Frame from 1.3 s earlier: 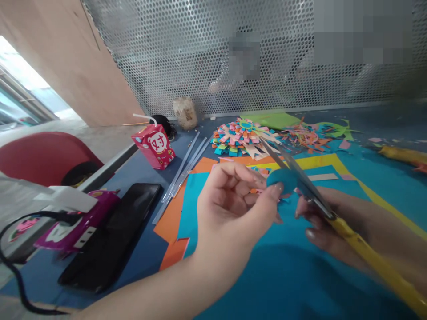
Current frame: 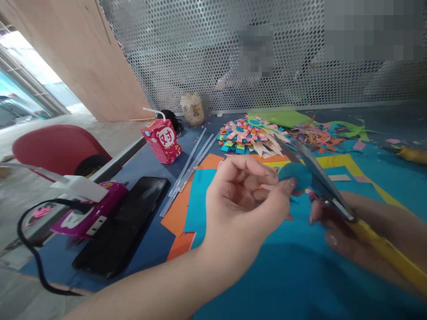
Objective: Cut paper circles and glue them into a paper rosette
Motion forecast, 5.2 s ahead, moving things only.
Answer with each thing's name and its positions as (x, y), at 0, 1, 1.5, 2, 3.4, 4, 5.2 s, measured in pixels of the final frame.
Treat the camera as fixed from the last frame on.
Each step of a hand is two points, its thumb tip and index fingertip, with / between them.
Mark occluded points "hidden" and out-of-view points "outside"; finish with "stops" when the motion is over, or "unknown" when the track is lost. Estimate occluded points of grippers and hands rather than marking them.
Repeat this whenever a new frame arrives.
yellow and red handled scissors: (352, 220) (350, 221) (349, 219) (347, 218) (342, 221) (339, 221) (336, 213)
small blue paper circle: (295, 177) (288, 173) (288, 173) (287, 173) (272, 168) (274, 169) (274, 160)
left hand: (296, 181)/(268, 181) (292, 176)/(264, 178) (293, 177)/(264, 178) (291, 175)/(262, 175) (264, 158)/(248, 159) (269, 158)/(247, 159) (280, 163)/(255, 157)
right hand: (312, 228)/(315, 223) (317, 230)/(317, 227) (308, 229)/(320, 229) (309, 229)/(326, 236) (310, 235)/(331, 245) (306, 234)/(330, 244) (306, 233)/(327, 237)

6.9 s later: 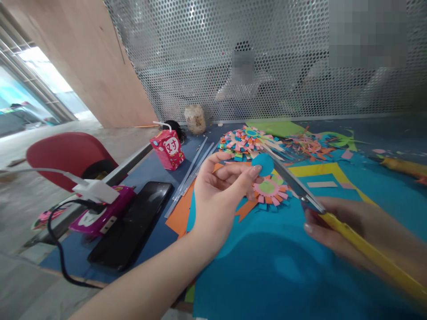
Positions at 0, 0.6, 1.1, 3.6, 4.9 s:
yellow and red handled scissors: (321, 212) (320, 213) (320, 211) (339, 163) (356, 183)
small blue paper circle: (262, 165) (259, 165) (264, 169) (272, 179) (293, 194)
left hand: (258, 167)/(232, 159) (250, 161)/(228, 157) (256, 166)/(228, 161) (274, 184)/(262, 162) (296, 196)/(283, 179)
right hand: (297, 221)/(316, 233) (298, 226)/(317, 234) (296, 221)/(317, 230) (297, 180)/(310, 184) (302, 205)/(311, 195)

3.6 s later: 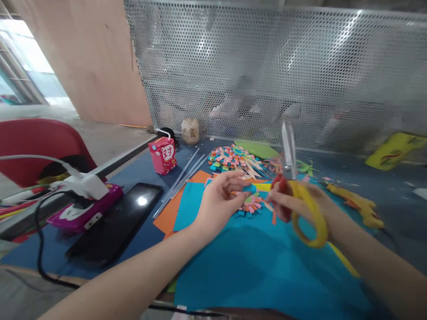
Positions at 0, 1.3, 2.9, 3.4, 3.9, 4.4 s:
yellow and red handled scissors: (292, 182) (300, 197) (289, 218) stops
small blue paper circle: (250, 189) (262, 202) (253, 189) (253, 187) (250, 186) (248, 184)
left hand: (250, 194)/(243, 176) (264, 203)/(257, 190) (253, 192)/(241, 184) (252, 192)/(240, 184) (249, 187)/(238, 181) (245, 183)/(235, 178)
right hand: (266, 192)/(275, 196) (268, 210)/(274, 204) (266, 224)/(269, 224) (266, 223)/(275, 230) unknown

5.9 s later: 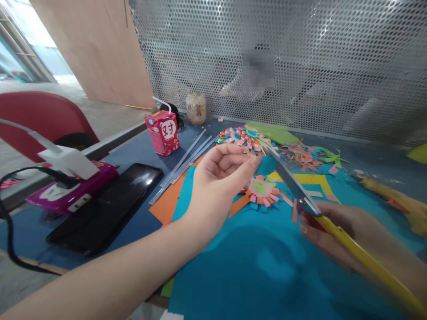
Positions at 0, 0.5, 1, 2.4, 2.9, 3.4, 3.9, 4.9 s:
yellow and red handled scissors: (317, 215) (316, 213) (329, 196) (299, 177) (315, 167) (326, 159) (343, 155) (346, 153)
small blue paper circle: (266, 165) (263, 164) (283, 199) (285, 185) (298, 178) (306, 169) hidden hidden
paper rosette with green center and orange tails: (260, 188) (260, 188) (260, 188) (260, 188) (260, 188) (260, 188) (299, 197) (257, 169)
left hand: (260, 158)/(246, 155) (261, 158)/(243, 154) (286, 190)/(275, 176) (279, 204)/(289, 189) (272, 181)/(272, 162) (277, 170)/(268, 153) (284, 201)/(286, 187) (269, 172)/(269, 168)
right hand: (293, 223)/(308, 235) (291, 226)/(307, 236) (286, 214)/(298, 207) (286, 195)/(292, 187) (293, 187)/(306, 179) (300, 175)/(314, 170) (311, 170)/(329, 166) (315, 161)/(332, 161)

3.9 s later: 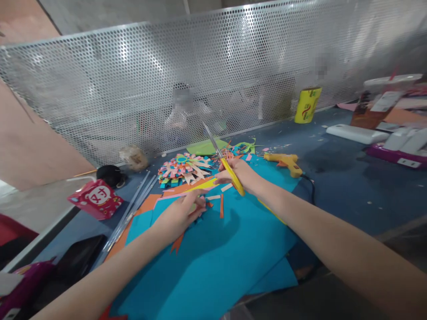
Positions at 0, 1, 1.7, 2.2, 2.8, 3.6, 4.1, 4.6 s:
yellow and red handled scissors: (223, 160) (226, 157) (227, 156) (228, 156) (225, 160) (213, 180) stops
paper rosette with green center and orange tails: (193, 208) (172, 201) stops
left hand: (205, 209)/(207, 196) (196, 190)/(198, 186) (213, 184)/(214, 172) (215, 176)/(213, 172) (182, 187)/(181, 177) (202, 214)/(204, 193) (190, 249)/(194, 222) (202, 241)/(205, 219)
right hand: (212, 178)/(220, 170) (212, 171)/(223, 165) (213, 171)/(224, 166) (215, 161)/(218, 167) (215, 164)/(215, 171) (209, 203)/(214, 188) stops

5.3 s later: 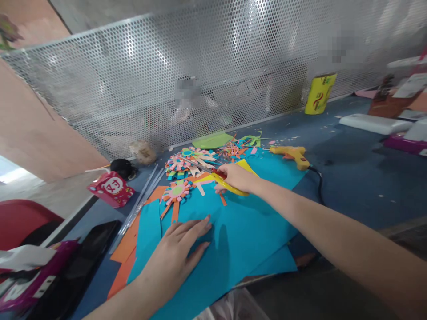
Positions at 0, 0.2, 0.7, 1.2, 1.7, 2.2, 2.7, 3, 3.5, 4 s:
yellow and red handled scissors: (213, 174) (214, 174) (214, 174) (214, 174) (232, 144) (243, 137) (240, 145) (242, 142) (245, 135) (244, 137)
small blue paper circle: hidden hidden hidden hidden (223, 153) (237, 143) (236, 156) (237, 150) (239, 141) (238, 144)
left hand: (206, 242)/(212, 221) (211, 230)/(215, 204) (211, 229)/(202, 195) (204, 218)/(182, 182) (206, 170)/(196, 151) (230, 143)/(229, 138) (219, 170)/(220, 163) (233, 158)/(233, 152) (232, 155)/(230, 145) (225, 144)/(224, 139)
right hand: (214, 190)/(216, 181) (214, 189)/(216, 181) (215, 188)/(216, 181) (214, 188)/(216, 180) (219, 157)/(229, 151) (233, 148)/(238, 144) (233, 148)/(233, 150) (234, 144)/(234, 147) stops

